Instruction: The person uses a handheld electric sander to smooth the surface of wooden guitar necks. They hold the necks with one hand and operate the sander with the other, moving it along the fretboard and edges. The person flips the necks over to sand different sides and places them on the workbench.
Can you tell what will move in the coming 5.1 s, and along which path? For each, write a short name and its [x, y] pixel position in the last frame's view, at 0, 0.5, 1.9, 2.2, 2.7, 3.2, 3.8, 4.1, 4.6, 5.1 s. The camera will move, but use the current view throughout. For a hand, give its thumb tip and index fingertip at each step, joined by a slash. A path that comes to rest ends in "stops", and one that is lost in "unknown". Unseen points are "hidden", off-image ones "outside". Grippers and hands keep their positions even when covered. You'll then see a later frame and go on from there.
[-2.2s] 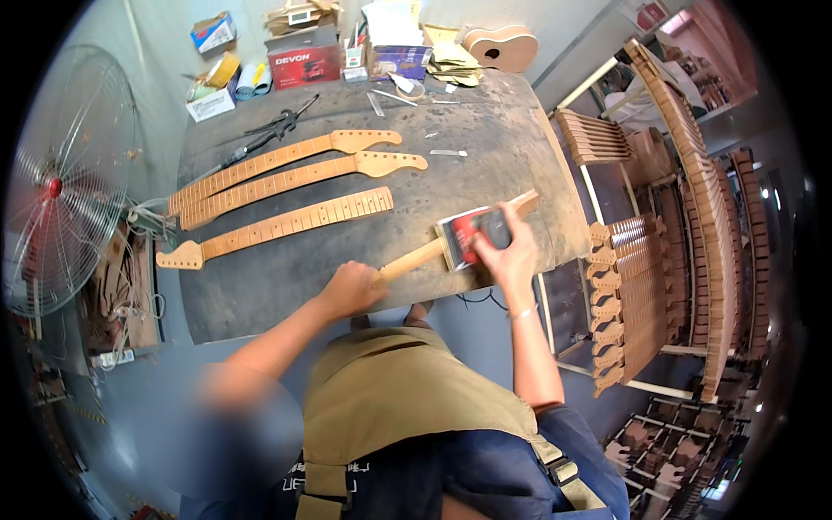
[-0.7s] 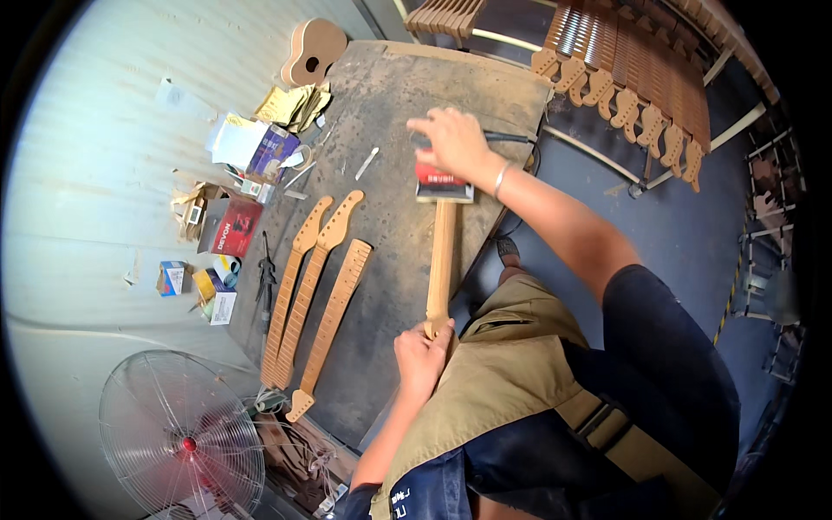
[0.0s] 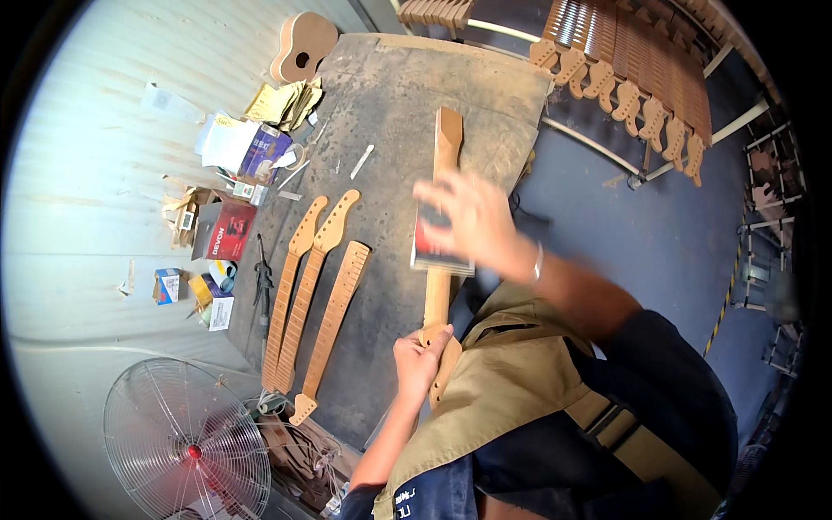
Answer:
red and black electric palm sander: [442, 234] [448, 214] [456, 190] [453, 273] [450, 258] [451, 229] [443, 251] [449, 225] [444, 275] [447, 298]
wooden guitar neck: [438, 276] [441, 266] [442, 259] [442, 246] [440, 248] [437, 276] [435, 256] [435, 272] [437, 247] [434, 255]
left hand: [449, 329]/[447, 338] [451, 329]/[450, 335] [449, 336]/[446, 337] [454, 341]/[448, 336] [448, 341]/[443, 337] [440, 342]/[438, 337] [433, 344]/[434, 338] [439, 344]/[436, 337] [440, 344]/[437, 337] [433, 344]/[430, 336]
right hand: [431, 223]/[421, 190] [441, 204]/[435, 173] [447, 182]/[446, 155] [448, 273]/[443, 246] [445, 263]/[441, 234] [443, 232]/[439, 203] [440, 256]/[433, 226] [442, 225]/[436, 197] [441, 275]/[433, 245] [446, 304]/[430, 276]

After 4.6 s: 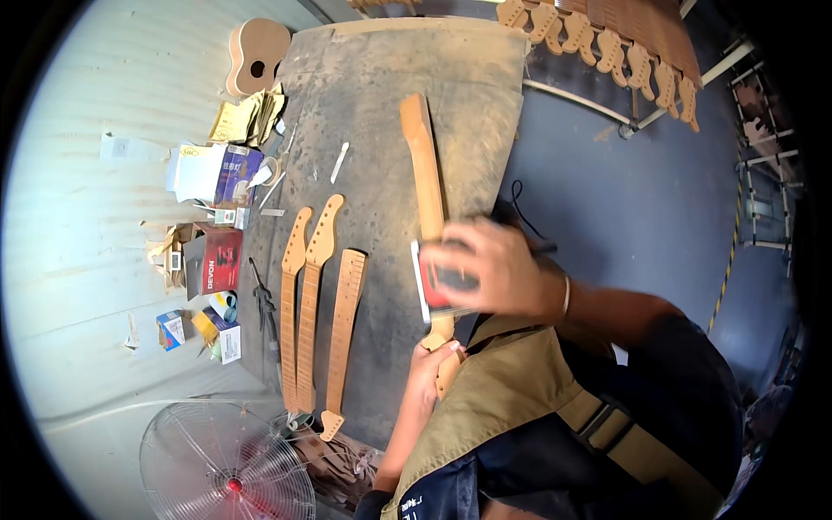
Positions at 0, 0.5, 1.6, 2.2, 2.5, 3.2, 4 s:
red and black electric palm sander: [447, 278] [455, 302] [433, 193] [422, 128] [415, 153] [397, 232] [423, 198]
wooden guitar neck: [434, 240] [433, 249] [432, 269] [417, 252] [417, 250] [405, 261] [440, 256]
left hand: [456, 343]/[452, 335] [449, 342]/[444, 334] [447, 333]/[452, 329] [418, 330]/[405, 309] [413, 326]/[400, 303] [411, 323]/[398, 311] [447, 309]/[440, 311]
right hand: [444, 277]/[428, 248] [455, 307]/[432, 284] [432, 199]/[415, 158] [418, 128]/[398, 95] [406, 153]/[389, 125] [414, 252]/[383, 226] [431, 199]/[399, 165]

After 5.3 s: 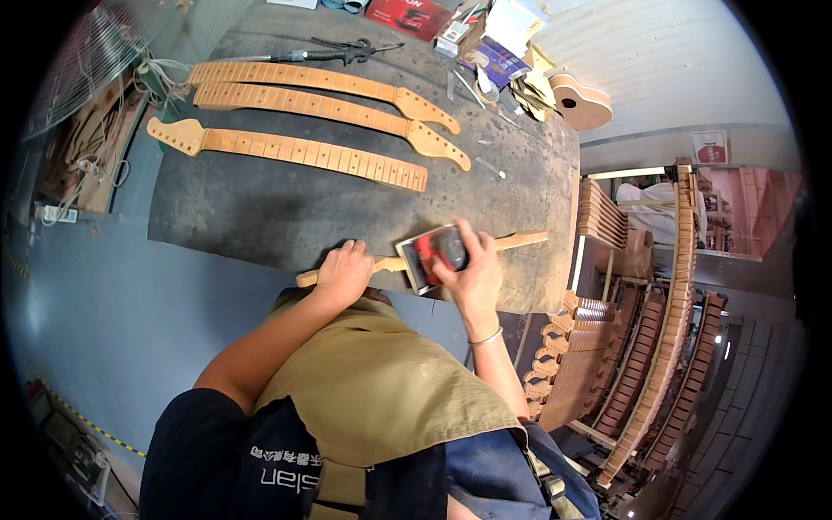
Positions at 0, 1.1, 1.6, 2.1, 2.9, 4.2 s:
red and black electric palm sander: [435, 256] [504, 247] [426, 267] [528, 245] [532, 238] [538, 247]
wooden guitar neck: [411, 263] [429, 257] [413, 262] [432, 258] [435, 260] [438, 256]
right hand: [444, 260]/[466, 220] [506, 245]/[528, 214] [432, 274]/[458, 239] [531, 245]/[557, 225] [529, 236]/[548, 210] [533, 248]/[559, 227]

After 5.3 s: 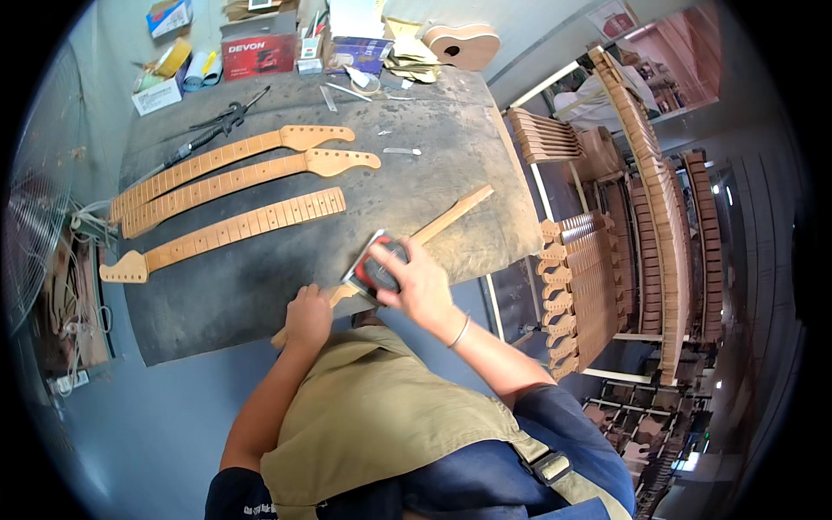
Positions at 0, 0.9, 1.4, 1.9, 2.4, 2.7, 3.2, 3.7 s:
red and black electric palm sander: [378, 266] [448, 208] [430, 213] [447, 208] [420, 231] [452, 194] [465, 196] [441, 204]
wooden guitar neck: [385, 263] [335, 286] [333, 286] [329, 286] [312, 288] [335, 272] [333, 270] [326, 269]
left hand: [323, 304]/[322, 304] [349, 291]/[328, 288] [347, 290]/[324, 291] [343, 287]/[319, 290] [330, 286]/[305, 288] [344, 278]/[330, 268] stops
right hand: [387, 289]/[376, 245] [447, 207]/[471, 180] [433, 214]/[456, 183] [440, 211]/[463, 183] [413, 235]/[429, 205] [445, 201]/[467, 174] [452, 203]/[478, 176] [429, 208]/[457, 181]

